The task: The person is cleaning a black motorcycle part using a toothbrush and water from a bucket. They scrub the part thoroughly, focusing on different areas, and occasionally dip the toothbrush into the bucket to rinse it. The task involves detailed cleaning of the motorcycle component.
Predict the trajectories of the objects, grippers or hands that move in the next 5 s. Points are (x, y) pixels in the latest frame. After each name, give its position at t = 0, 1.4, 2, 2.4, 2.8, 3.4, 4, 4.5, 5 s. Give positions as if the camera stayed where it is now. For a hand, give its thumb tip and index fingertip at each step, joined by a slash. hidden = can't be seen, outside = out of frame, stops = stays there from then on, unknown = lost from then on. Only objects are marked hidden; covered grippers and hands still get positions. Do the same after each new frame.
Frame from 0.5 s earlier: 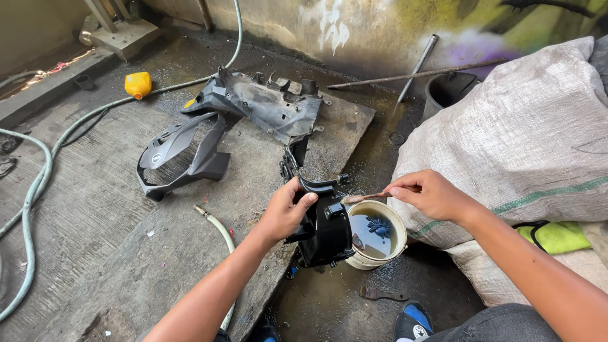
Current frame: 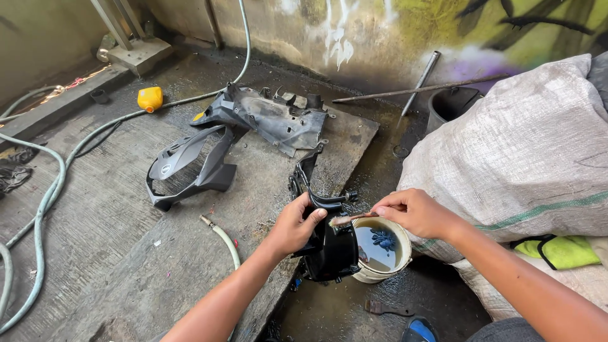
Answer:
left hand: (326, 212)/(321, 212) (325, 213)/(321, 213) (323, 211)/(313, 213) (330, 230)/(319, 225) (334, 243)/(327, 233) (333, 244)/(326, 236) (307, 213)/(298, 215) (303, 208)/(304, 213) (281, 191)/(286, 203)
right hand: (379, 212)/(374, 216) (383, 197)/(377, 198) (384, 192)/(381, 193) (393, 208)/(394, 209) (385, 216)/(388, 216) (387, 217)/(387, 219) (402, 228)/(398, 224) (392, 247)/(394, 243) (410, 207)/(404, 205)

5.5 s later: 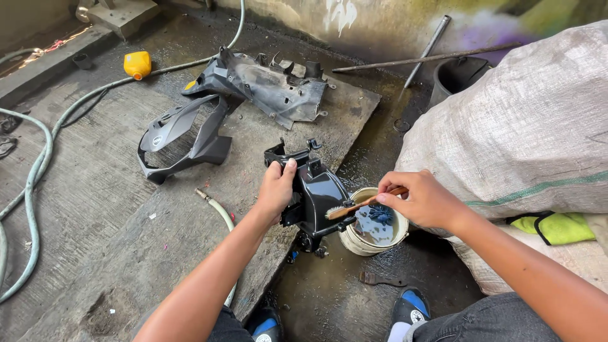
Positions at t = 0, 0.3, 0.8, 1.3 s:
left hand: (292, 160)/(295, 174) (288, 157)/(292, 170) (296, 157)/(300, 170) (304, 160)/(309, 170)
right hand: (383, 200)/(382, 196) (400, 192)/(399, 191) (386, 199)/(386, 198) (397, 191)/(396, 192)

